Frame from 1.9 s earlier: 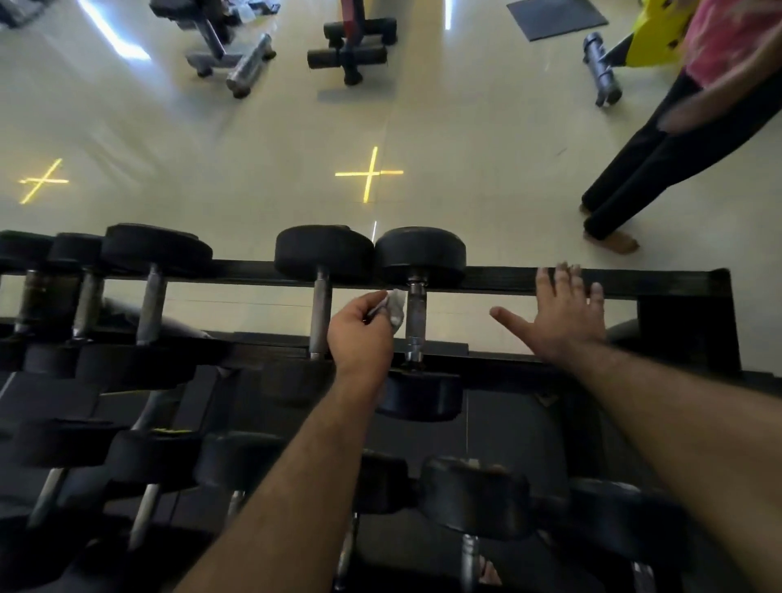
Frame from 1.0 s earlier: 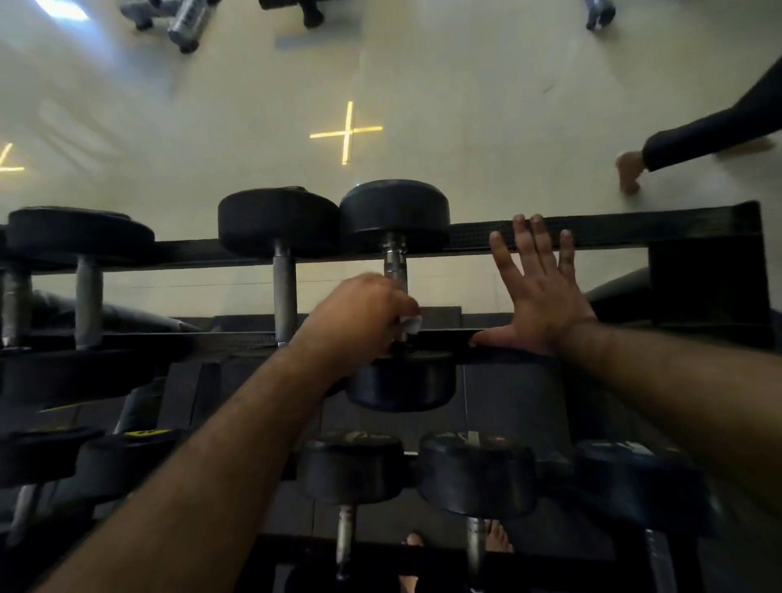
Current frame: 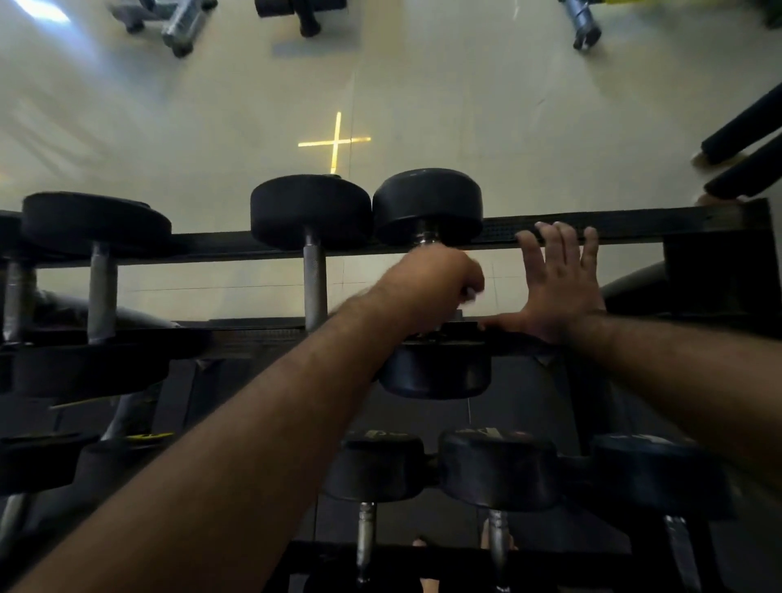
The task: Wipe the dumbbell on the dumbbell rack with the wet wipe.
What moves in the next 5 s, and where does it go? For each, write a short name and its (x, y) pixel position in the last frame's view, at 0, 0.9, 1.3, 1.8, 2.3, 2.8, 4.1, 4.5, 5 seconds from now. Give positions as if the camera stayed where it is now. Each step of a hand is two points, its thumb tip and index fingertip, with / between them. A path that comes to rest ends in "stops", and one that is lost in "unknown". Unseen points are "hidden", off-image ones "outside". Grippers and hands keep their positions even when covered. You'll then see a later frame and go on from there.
crumpled white wet wipe: (468, 293) (409, 255) (436, 264) (436, 327) (408, 322) (402, 272) (309, 426) hidden hidden
left hand: (461, 289)/(482, 285) (408, 264)/(414, 250) (434, 264)/(448, 250) (411, 319)/(436, 328) (391, 314)/(414, 316) (401, 280)/(420, 274) (286, 465)/(307, 409) unknown
right hand: (478, 319)/(528, 242) (478, 320)/(526, 242) (478, 318)/(525, 243) (477, 321)/(525, 244) (479, 320)/(526, 244) (479, 319)/(528, 244) (442, 377)/(475, 311) unknown

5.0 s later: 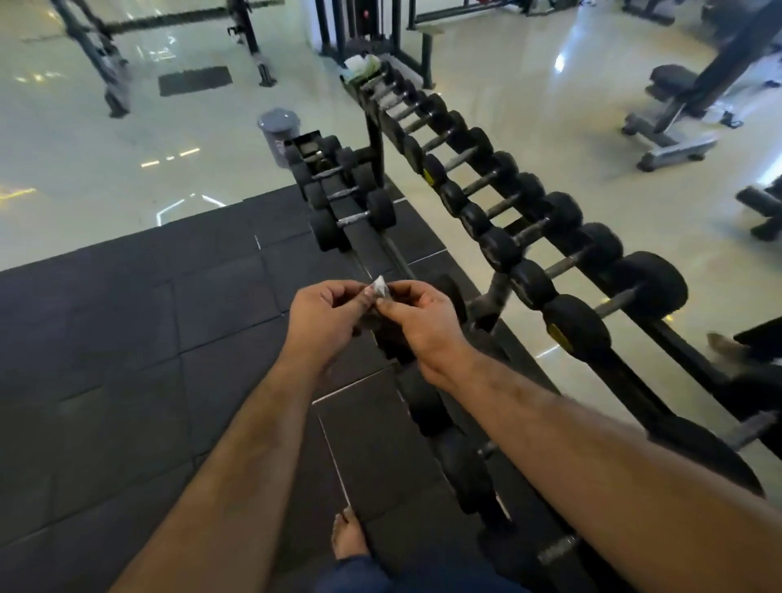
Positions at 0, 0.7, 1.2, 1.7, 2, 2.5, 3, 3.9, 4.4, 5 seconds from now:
crumpled white wet wipe: (378, 297) (247, 135) (203, 96) (204, 70) (241, 61) (277, 79) (304, 133) (310, 147) (311, 147) hidden
left hand: (374, 292)/(376, 294) (244, 132)/(247, 135) (195, 83)/(200, 94) (206, 54)/(202, 65) (241, 54)/(240, 56) (278, 74)/(278, 75) (302, 133)/(307, 132) (308, 145)/(313, 145) (309, 146)/(313, 147) (316, 158)/(319, 158)
right hand: (379, 305)/(382, 294) (252, 141)/(257, 128) (205, 96)/(214, 86) (206, 71)/(215, 62) (241, 62)/(255, 61) (278, 92)/(291, 96) (309, 149)/(325, 165) (300, 145)/(325, 158) stops

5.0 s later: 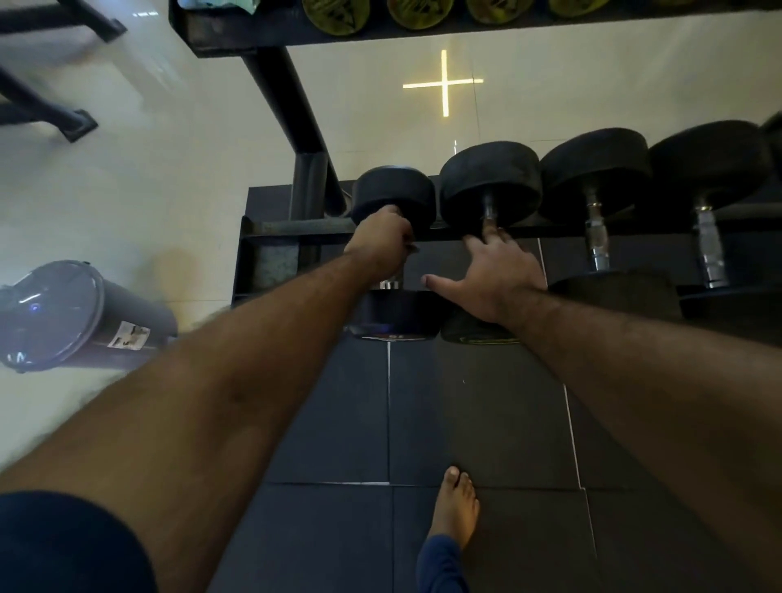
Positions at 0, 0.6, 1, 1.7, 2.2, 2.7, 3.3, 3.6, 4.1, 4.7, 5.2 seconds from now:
crumpled white wet wipe: hidden hidden hidden (389, 231) (399, 244) (361, 244) (374, 264) (366, 277) (376, 233) (403, 232) hidden
left hand: (418, 250)/(410, 244) (395, 287)/(402, 291) (396, 275)/(401, 280) (394, 229)/(391, 233) (399, 247)/(394, 247) (365, 229)/(366, 236) (392, 246)/(405, 245) (373, 271)/(384, 271) (376, 246)/(383, 234) (395, 246)/(405, 240) (389, 271)/(396, 277)
right hand: (416, 274)/(468, 230) (410, 280)/(465, 236) (407, 280)/(460, 238) stops

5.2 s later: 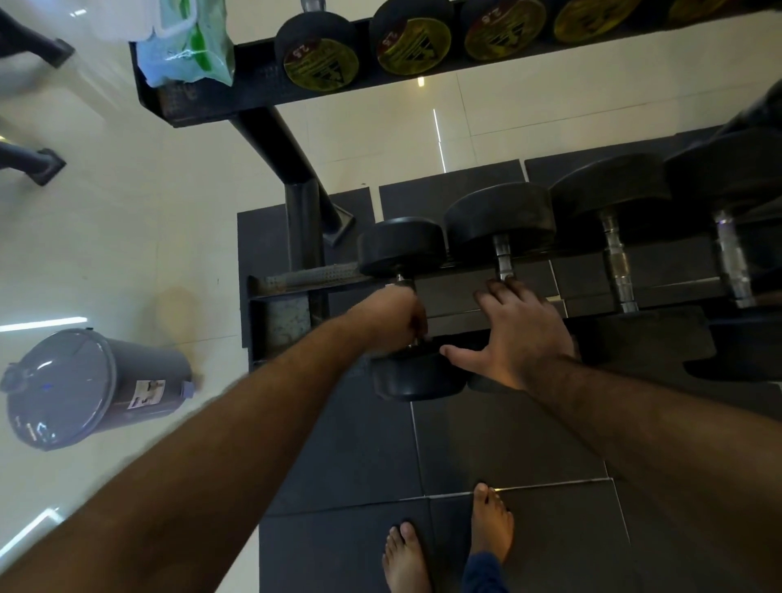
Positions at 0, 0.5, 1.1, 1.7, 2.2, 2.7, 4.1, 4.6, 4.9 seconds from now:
crumpled white wet wipe: hidden hidden (498, 278) (529, 260) (525, 255) hidden (500, 262) (481, 272) (493, 328)
left hand: (411, 328)/(419, 331) (409, 348)/(412, 351) (491, 280)/(477, 244) (521, 262)/(531, 257) (506, 276)/(520, 258) (523, 263)/(531, 260) (495, 264)/(500, 255) (484, 275)/(488, 267) (488, 327)/(502, 326)
right hand: (435, 345)/(479, 288) (433, 347)/(479, 288) (556, 292)/(585, 237) (575, 314)/(608, 240) (571, 312)/(606, 241) (569, 310)/(606, 243) stops

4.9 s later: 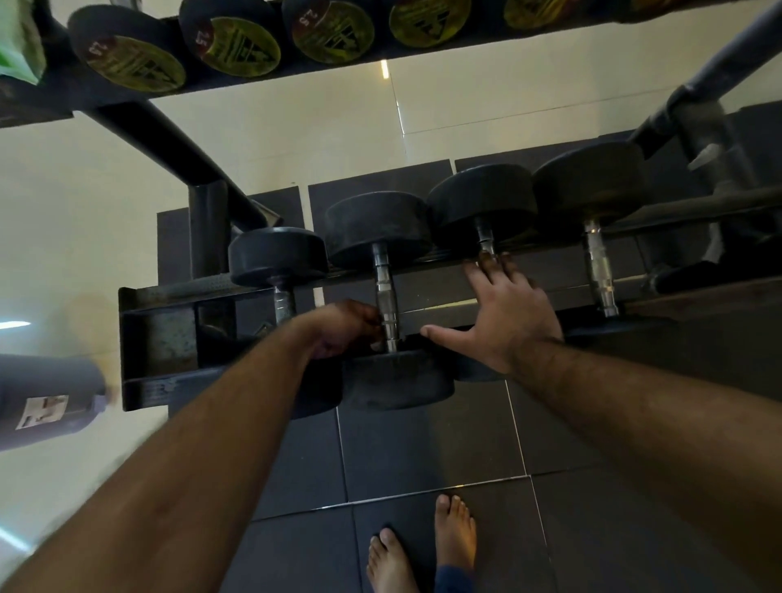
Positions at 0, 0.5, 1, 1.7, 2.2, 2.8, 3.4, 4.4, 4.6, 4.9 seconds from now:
crumpled white wet wipe: (378, 340) (377, 338) (402, 331) (357, 309) (404, 324) (391, 308) (506, 271) (506, 284) (506, 286) (504, 274)
left hand: (373, 339)/(387, 337) (371, 342)/(383, 336) (377, 341)/(398, 336) (343, 320)/(357, 311) (377, 325)/(396, 326) (367, 309)/(392, 318) (495, 266)/(500, 272) (507, 273)/(511, 274) (504, 286)/(506, 288) (499, 260)/(503, 247)
right hand: (416, 324)/(469, 256) (417, 327)/(469, 256) (418, 326)/(471, 257) (417, 327)/(470, 259) (415, 335)/(468, 261) (419, 336)/(471, 253) (577, 318)/(613, 242) (573, 306)/(608, 246) stops

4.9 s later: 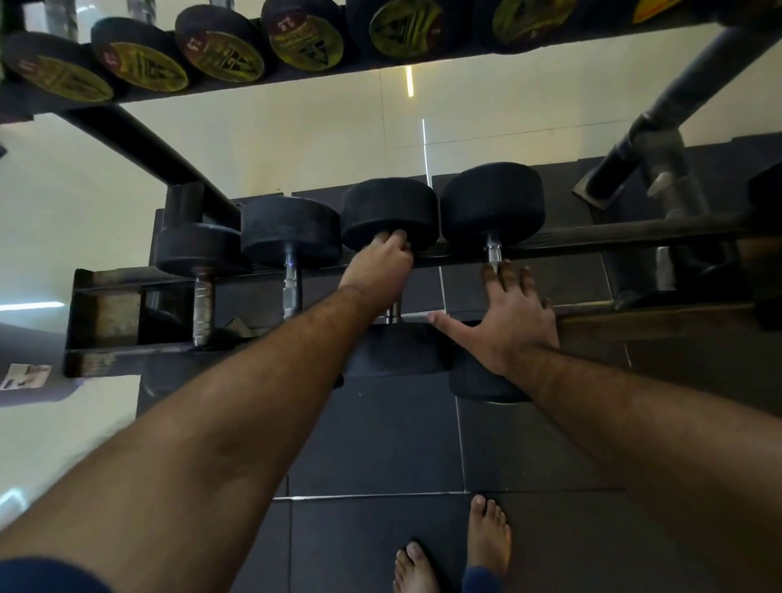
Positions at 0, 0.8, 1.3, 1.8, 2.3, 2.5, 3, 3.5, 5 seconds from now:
crumpled white wet wipe: (393, 279) (389, 247) (390, 298) (363, 268) (364, 315) (378, 279) (380, 266) (382, 251) (475, 241)
left hand: (392, 266)/(403, 255) (380, 248)/(388, 249) (377, 285)/(390, 286) (352, 271)/(358, 265) (351, 314)/(373, 310) (381, 276)/(396, 256) (387, 272)/(401, 263) (372, 255)/(386, 250) (477, 233)/(466, 242)
right hand: (428, 310)/(490, 260) (427, 309)/(489, 259) (427, 309)/(489, 260) (428, 310)/(486, 261) (428, 310)/(485, 263) (427, 309)/(485, 260) (428, 309)/(485, 263) (435, 301)/(484, 263) (520, 282)/(522, 250)

